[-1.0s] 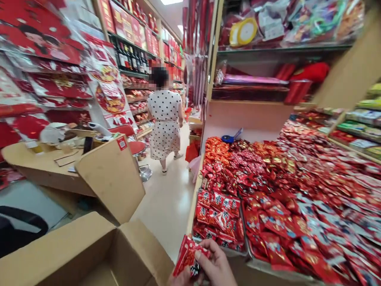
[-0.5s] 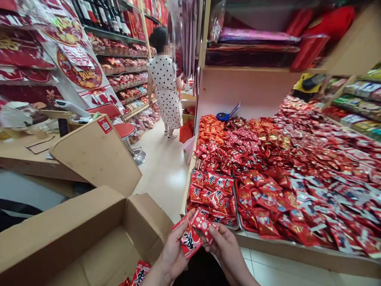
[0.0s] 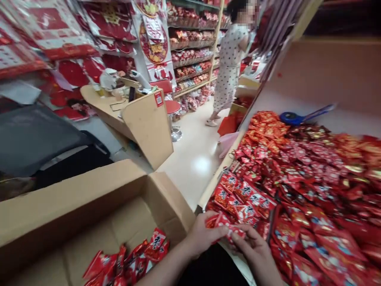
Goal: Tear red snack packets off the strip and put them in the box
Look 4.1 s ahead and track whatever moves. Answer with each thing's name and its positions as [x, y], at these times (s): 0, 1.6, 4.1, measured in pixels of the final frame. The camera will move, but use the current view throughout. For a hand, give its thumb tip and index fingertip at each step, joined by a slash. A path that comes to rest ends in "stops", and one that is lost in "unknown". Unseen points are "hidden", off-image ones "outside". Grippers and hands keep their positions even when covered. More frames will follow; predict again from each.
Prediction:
open cardboard box: [101, 230] [101, 230] outside
red snack packet: [233, 231] [257, 184] hidden
red snack packet: [217, 222] [220, 203] hidden
left hand: [228, 228]/[218, 215] [223, 197]/[223, 194] [229, 224]/[229, 215]
right hand: [232, 235]/[232, 229] [270, 190]/[268, 185] [234, 247]/[228, 249]

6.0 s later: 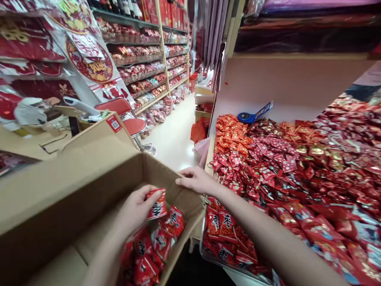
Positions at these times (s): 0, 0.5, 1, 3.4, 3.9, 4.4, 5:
open cardboard box: [104, 226] [162, 161] stops
red snack packet: [156, 204] [189, 199] [204, 202] hidden hidden hidden hidden
red snack packet: hidden hidden hidden hidden hidden [191, 178] [217, 211]
red snack packet: hidden hidden hidden hidden hidden [180, 176] [200, 209]
red snack packet: hidden hidden hidden hidden hidden [178, 190] [191, 219]
left hand: [166, 192]/[165, 196] [188, 183]/[193, 182] [200, 188]/[201, 181] unknown
right hand: [177, 181]/[172, 180] [195, 195]/[197, 193] [209, 205]/[212, 203] [143, 199]/[145, 180] unknown

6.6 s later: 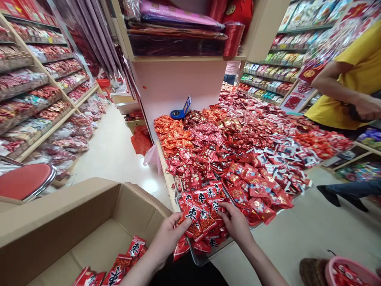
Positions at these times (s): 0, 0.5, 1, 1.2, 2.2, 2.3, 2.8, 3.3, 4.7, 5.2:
red snack packet: [192, 216] [199, 219] [227, 208] stops
red snack packet: [182, 248] [184, 252] [183, 251] [181, 248] [180, 221] [178, 224] [172, 229] [212, 230] hidden hidden
left hand: [192, 217]/[195, 216] [200, 224]/[203, 224] [197, 225]/[197, 224] [196, 221]/[195, 220] [179, 208]/[175, 215] [175, 206]/[171, 214] [172, 214]/[169, 218] [185, 226]/[185, 227] unknown
right hand: [219, 210]/[218, 204] [202, 217]/[199, 216] [228, 205]/[229, 202] [228, 202]/[229, 203] [186, 221]/[186, 218] [183, 221]/[183, 219] [170, 236]/[176, 232] [217, 230]/[215, 230] [124, 264]/[115, 237] [129, 256]/[131, 244]

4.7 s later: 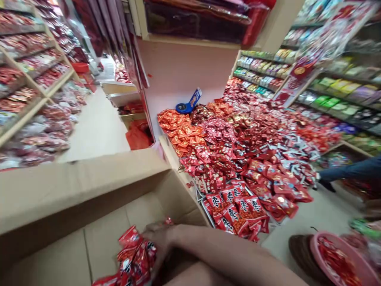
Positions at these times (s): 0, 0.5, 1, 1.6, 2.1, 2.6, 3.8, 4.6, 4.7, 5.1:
red snack packet: hidden hidden [199, 182] [249, 211] [254, 211] [273, 205] [249, 201] hidden hidden hidden
red snack packet: hidden hidden [182, 196] [223, 207] [229, 211] [226, 207] [239, 228] [241, 211] [232, 212] [238, 212]
right hand: [161, 280]/[140, 250] [160, 268]/[162, 256] [188, 194]/[185, 185] [235, 213]/[234, 205] [243, 206]/[239, 196] [263, 210]/[259, 202] [264, 208]/[256, 205] [250, 222]/[242, 209] [249, 230]/[240, 213] [249, 219]/[247, 208]

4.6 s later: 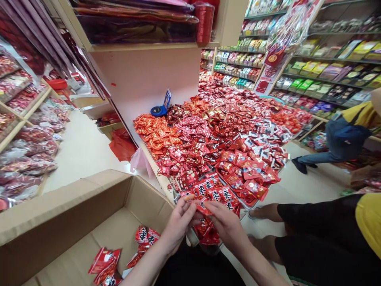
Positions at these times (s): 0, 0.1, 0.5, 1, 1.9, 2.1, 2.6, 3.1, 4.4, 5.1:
red snack packet: [201, 207] [192, 209] [199, 207] [221, 183] hidden hidden hidden hidden hidden hidden
red snack packet: hidden hidden hidden hidden hidden hidden [184, 219] [199, 215] [207, 208] hidden
red snack packet: hidden hidden hidden hidden hidden hidden hidden hidden [200, 225] [223, 176]
left hand: [195, 204]/[197, 199] [197, 206]/[196, 198] [201, 211]/[191, 190] [194, 206]/[190, 193] unknown
right hand: [209, 216]/[201, 204] [209, 223]/[198, 209] [207, 213]/[210, 202] [225, 186]/[226, 186] [146, 272]/[128, 262] [145, 263]/[139, 268] [174, 228]/[179, 211] [210, 220]/[210, 222] [207, 229]/[209, 232] [225, 175]/[228, 172]

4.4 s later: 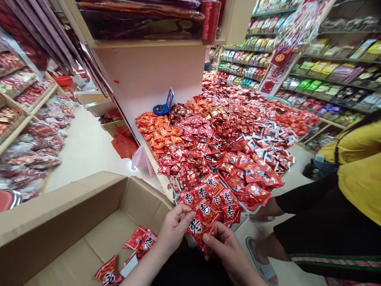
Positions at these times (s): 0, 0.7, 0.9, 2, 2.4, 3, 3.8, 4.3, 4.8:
red snack packet: [199, 228] [224, 177] [219, 176] hidden hidden hidden [219, 178] hidden hidden
red snack packet: hidden hidden hidden [119, 262] [123, 247] [127, 231] [191, 210] [190, 218] [188, 226]
left hand: [194, 211]/[193, 217] [188, 206]/[191, 203] [185, 210]/[186, 196] unknown
right hand: [205, 232]/[208, 236] [226, 176]/[230, 174] [223, 176]/[224, 177] [150, 231]/[146, 230] [153, 274]/[139, 268] [132, 229]/[142, 227] [202, 219]/[202, 222] unknown

